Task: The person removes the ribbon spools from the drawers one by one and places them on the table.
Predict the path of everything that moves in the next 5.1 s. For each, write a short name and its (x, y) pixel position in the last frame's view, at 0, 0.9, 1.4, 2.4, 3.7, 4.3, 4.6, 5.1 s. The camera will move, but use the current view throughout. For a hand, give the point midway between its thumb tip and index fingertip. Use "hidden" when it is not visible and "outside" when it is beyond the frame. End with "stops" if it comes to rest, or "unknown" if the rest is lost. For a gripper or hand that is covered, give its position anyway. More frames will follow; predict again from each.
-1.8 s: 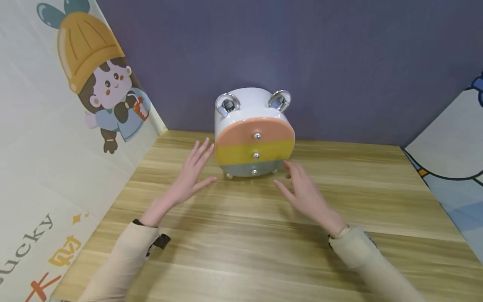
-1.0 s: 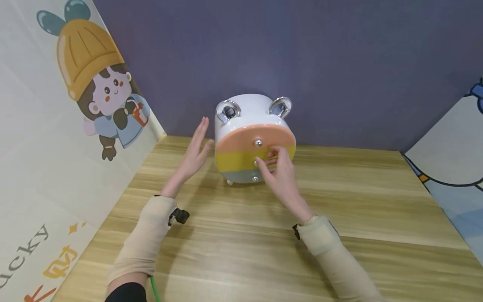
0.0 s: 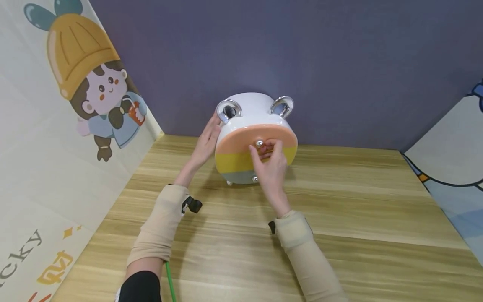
peach drawer with silver knob: (257, 138) (258, 140) (259, 146) (263, 156) (264, 166) stops
right hand: (260, 145) (262, 145) (265, 153) (269, 171) (273, 188) (301, 156) (285, 150) (268, 159)

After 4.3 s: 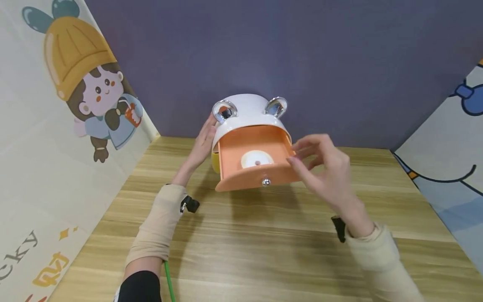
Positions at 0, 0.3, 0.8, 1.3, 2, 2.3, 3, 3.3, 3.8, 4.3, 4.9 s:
cream ribbon spool: (257, 161) (257, 161) (257, 161) (255, 161) (265, 151) (278, 143) (331, 143) (336, 160) (329, 182) (323, 190) (321, 192)
right hand: (295, 153) (279, 148) (263, 157) (258, 161) (265, 155) (276, 146) (331, 147) (337, 164) (329, 186) (324, 193) (324, 195)

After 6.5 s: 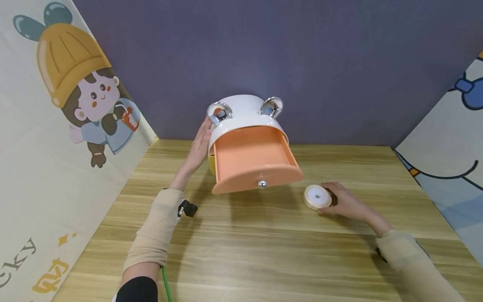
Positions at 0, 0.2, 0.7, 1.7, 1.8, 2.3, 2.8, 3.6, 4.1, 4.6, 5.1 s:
peach drawer with silver knob: (256, 165) (256, 165) (256, 165) (255, 165) (256, 164) (255, 157) (251, 149) (248, 142) stops
right hand: (324, 199) (323, 195) (289, 206) (260, 187) (261, 186) (259, 173) (254, 161) (250, 149) (249, 146) (249, 146) (252, 167)

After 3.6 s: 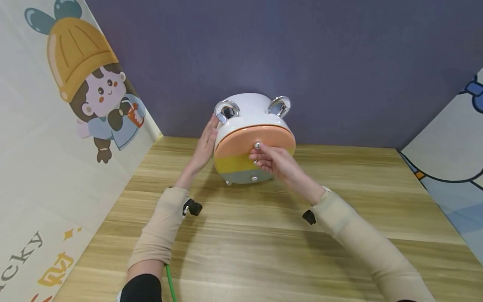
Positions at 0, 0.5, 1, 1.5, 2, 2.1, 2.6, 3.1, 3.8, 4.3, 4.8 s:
yellow drawer with silver knob: (252, 162) (252, 162) (252, 162) (252, 162) (252, 162) (252, 162) (259, 159) (259, 160) (260, 168) (261, 175) (262, 177)
right hand: (257, 148) (256, 145) (257, 146) (259, 166) (256, 163) (255, 163) (256, 162) (257, 164) (261, 176) (264, 189) (265, 193)

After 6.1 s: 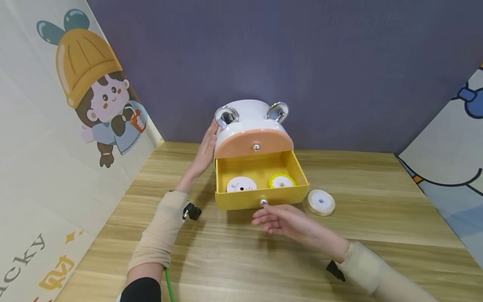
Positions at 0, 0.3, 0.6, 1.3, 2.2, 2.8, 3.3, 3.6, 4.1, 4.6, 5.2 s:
green ribbon spool: (241, 186) (241, 186) (241, 186) (241, 186) (240, 184) (240, 185) (247, 177) (253, 172) (272, 167) (319, 168) (357, 199)
right hand: (260, 215) (267, 206) (254, 179) (246, 184) (245, 184) (245, 184) (252, 180) (259, 178) (277, 173) (323, 173) (361, 204)

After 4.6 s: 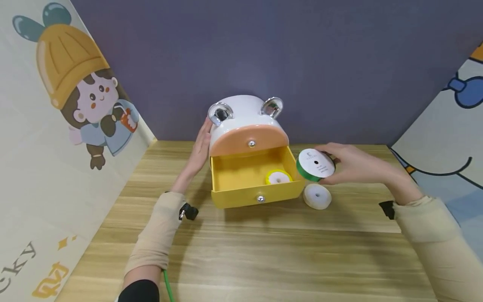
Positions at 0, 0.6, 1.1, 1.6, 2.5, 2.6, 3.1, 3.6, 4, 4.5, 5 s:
green ribbon spool: (315, 164) (353, 193) (358, 206) (357, 208) stops
right hand: (319, 168) (357, 197) (364, 210) (363, 213) (363, 213) (363, 205) (319, 158) (281, 170) (272, 173) (276, 174) (280, 174)

